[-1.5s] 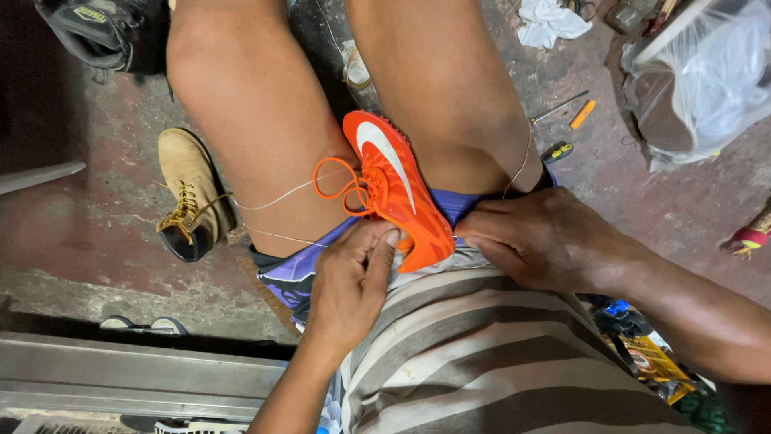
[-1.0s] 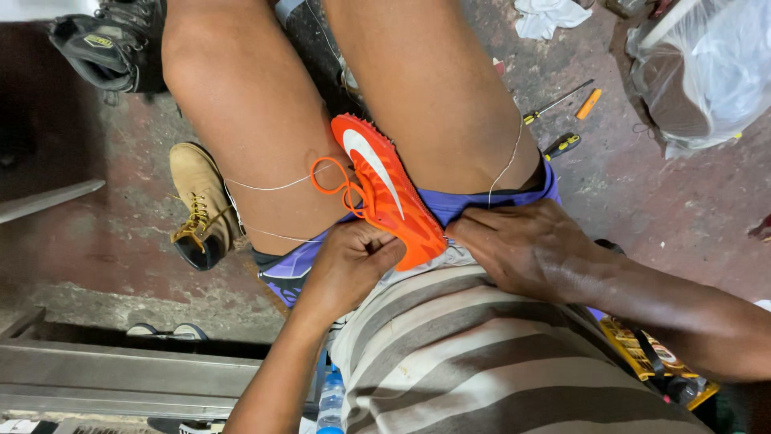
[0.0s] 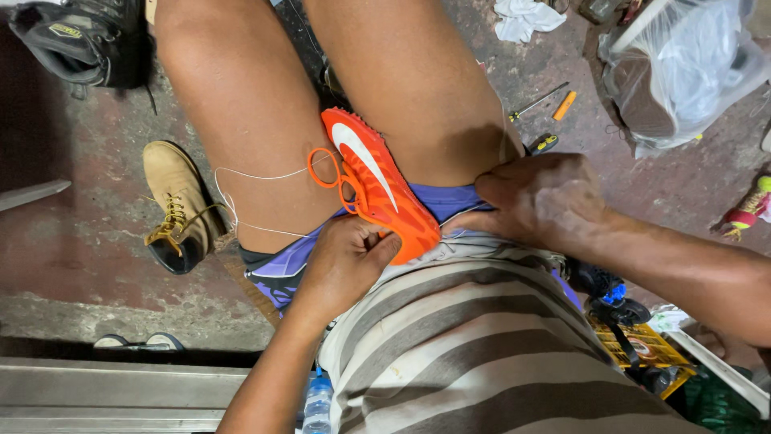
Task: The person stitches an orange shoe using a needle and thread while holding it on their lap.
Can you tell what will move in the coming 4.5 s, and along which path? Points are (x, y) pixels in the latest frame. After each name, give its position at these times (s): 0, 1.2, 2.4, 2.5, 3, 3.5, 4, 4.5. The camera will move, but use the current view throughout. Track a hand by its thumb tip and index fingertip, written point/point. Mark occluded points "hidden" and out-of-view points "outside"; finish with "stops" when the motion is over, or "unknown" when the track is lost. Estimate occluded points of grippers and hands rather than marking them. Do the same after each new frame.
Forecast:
orange spiked running shoe: (378, 187) (380, 164) stops
wooden-handled stitching awl: (455, 217) (460, 222) (465, 235) (478, 231) (490, 213) (469, 200) (468, 194) (503, 241)
white thread: (265, 177) (270, 167) (271, 168) (273, 164) (270, 164) (263, 169) stops
left hand: (398, 238)/(377, 249) (448, 224)/(437, 216) (442, 252)/(430, 254) (440, 263)/(445, 260) (401, 212)/(392, 211) (405, 207)/(405, 213) (421, 213)/(411, 189) (399, 222)/(402, 161)
right hand: (455, 231)/(503, 202) (474, 224)/(494, 218) (471, 252)/(477, 229) (461, 258)/(445, 203) (465, 243)/(453, 209) (423, 224)/(425, 210) (445, 201)/(450, 193) (468, 268)/(470, 262)

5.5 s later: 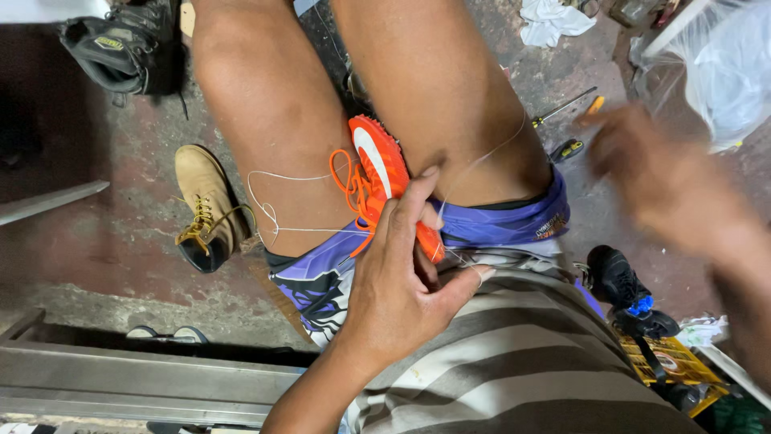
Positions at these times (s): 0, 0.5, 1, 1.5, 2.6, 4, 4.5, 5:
orange spiked running shoe: (385, 181) (385, 181) (387, 196) (393, 201) (400, 187) (392, 185) (386, 194) (393, 187)
wooden-handled stitching awl: (511, 236) (508, 223) (472, 230) (473, 238) (500, 216) (510, 170) (443, 251) (453, 240)
left hand: (485, 273)/(430, 164) (358, 241)/(354, 214) (298, 254)/(281, 295) (394, 245)/(385, 228) (409, 247)/(399, 243) (415, 249)/(422, 223) (401, 257)/(405, 224) (421, 256)/(417, 242)
right hand: (612, 157)/(600, 146) (500, 248)/(482, 193) (428, 262)/(426, 205) (436, 265)/(435, 182) (470, 232)/(486, 218) (510, 175)/(491, 165) (468, 257)/(443, 245) (491, 259)/(462, 236)

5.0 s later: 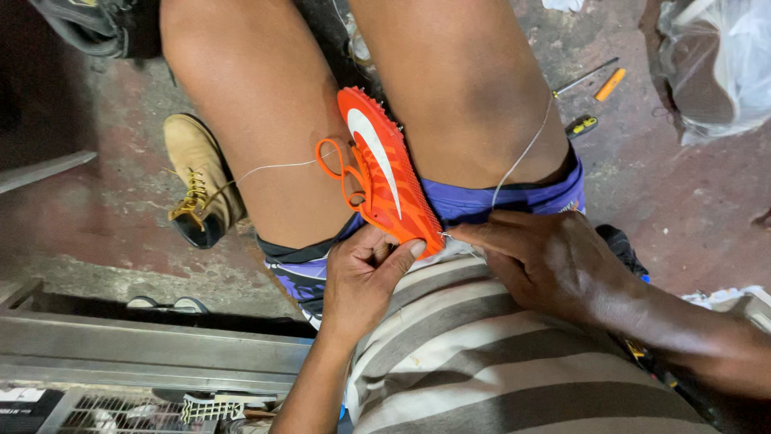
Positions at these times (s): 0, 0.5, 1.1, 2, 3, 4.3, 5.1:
wooden-handled stitching awl: (451, 234) hidden hidden (485, 229) (451, 233) hidden hidden
white thread: (275, 166) (275, 166) (275, 166) (254, 171) (271, 167) (268, 164) (277, 163)
left hand: (417, 248)/(413, 232) (418, 241)/(413, 243) (421, 237)/(403, 250) (349, 262)/(340, 255) (416, 235)/(392, 244) (409, 253)/(371, 232) (459, 263)/(457, 243)
right hand: (491, 254)/(461, 229) (477, 251)/(450, 229) (438, 235)/(447, 230) (460, 234)/(460, 228) (460, 240)/(461, 235) (494, 227)/(542, 224) (497, 254)/(510, 243)

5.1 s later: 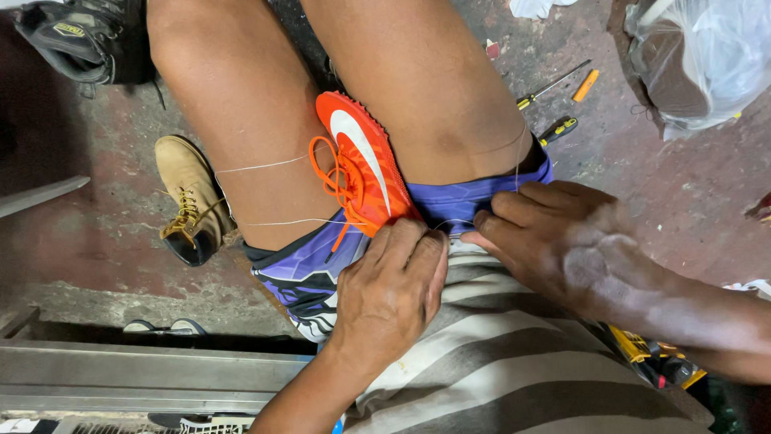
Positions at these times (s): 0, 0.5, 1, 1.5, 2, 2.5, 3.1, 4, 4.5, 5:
orange spiked running shoe: (366, 166) (366, 166) (366, 166) (366, 166) (366, 166) (366, 166) (366, 166) (366, 166) (366, 195) (367, 187)
wooden-handled stitching awl: hidden (462, 241) (460, 220) (467, 216) (490, 210) (488, 216) (485, 223) (470, 226) (462, 228) (455, 228)
left hand: (443, 255)/(440, 236) (434, 255)/(426, 250) (419, 216)/(424, 222) (412, 228)/(408, 234) (403, 239)/(400, 209) (380, 233)/(382, 187) (442, 279)/(431, 192) (451, 268)/(422, 176) (357, 244)/(343, 241) (257, 268)/(245, 312)
right hand: (479, 245)/(491, 233) (481, 268)/(494, 259) (428, 262)/(427, 225) (432, 242)/(438, 224) (458, 237)/(453, 205) (448, 231)/(435, 200) (457, 258)/(455, 251) (478, 248)/(458, 217) (424, 266)/(421, 194) (419, 253)/(414, 189)

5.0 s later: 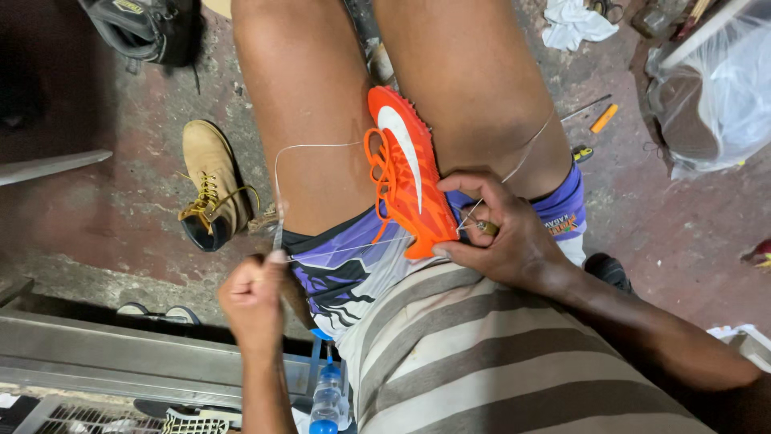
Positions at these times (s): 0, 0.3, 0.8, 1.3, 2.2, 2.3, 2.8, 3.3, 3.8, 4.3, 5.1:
orange spiked running shoe: (410, 175) (405, 169) (415, 175) (422, 168) (408, 149) (397, 137) (390, 125) (407, 170) (407, 165) (404, 160) (423, 161)
wooden-handled stitching awl: (484, 225) (483, 218) (511, 229) (495, 226) (463, 160) (453, 150) (450, 124) (529, 156) (517, 218) (518, 210) (498, 220)
white thread: (301, 146) (301, 148) (305, 155) (305, 155) (305, 155) (305, 155) (305, 155) (296, 156) (296, 160) (300, 167) (310, 176)
left hand: (279, 250)/(262, 293) (324, 242)/(314, 235) (415, 231)/(397, 243) (412, 241)/(406, 241) (431, 228)/(429, 206) (426, 223)/(426, 200) (422, 220)/(406, 230) (415, 259)/(420, 221) (430, 257)/(429, 232) (434, 246)/(424, 239) (435, 213)/(402, 190)
right hand: (446, 248)/(446, 184) (448, 249)/(447, 178) (468, 263)/(472, 161) (476, 241)/(486, 219) (437, 168)/(454, 186) (427, 157)/(446, 176) (431, 144)/(445, 165) (506, 172)/(508, 186) (477, 247)/(488, 226) (480, 227)/(485, 205) (480, 180)/(454, 164)

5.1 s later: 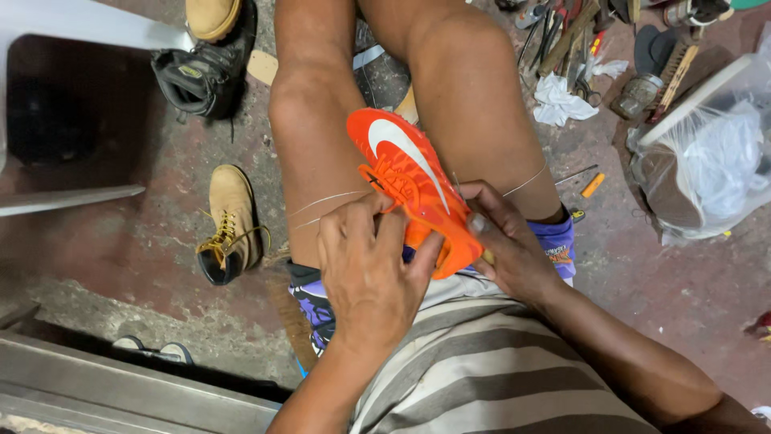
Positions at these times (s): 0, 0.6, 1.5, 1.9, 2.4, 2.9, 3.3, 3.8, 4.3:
orange spiked running shoe: (416, 187) (400, 188) (387, 196) (388, 200) (393, 210) (396, 216) (405, 211) (399, 211) (396, 209)
wooden-handled stitching awl: (482, 250) (456, 222) (450, 260) (446, 262) (449, 252) (447, 259) (448, 258) hidden hidden
white thread: (325, 200) (309, 208) (318, 187) stops
left hand: (427, 235)/(399, 212) (372, 242)/(373, 237) (399, 249)/(410, 227) (405, 259)/(409, 235) (417, 260)/(415, 258) (416, 263)/(414, 262) (428, 274)/(420, 278) (420, 269)/(416, 274) (419, 258)/(406, 282)
right hand: (466, 213)/(446, 201) (437, 242)/(436, 194) (473, 278)/(450, 256) (474, 274)/(449, 254) (485, 268)/(455, 244) (488, 276)/(454, 249) (483, 276)/(458, 258) (461, 273)/(448, 264) (455, 277)/(447, 267)

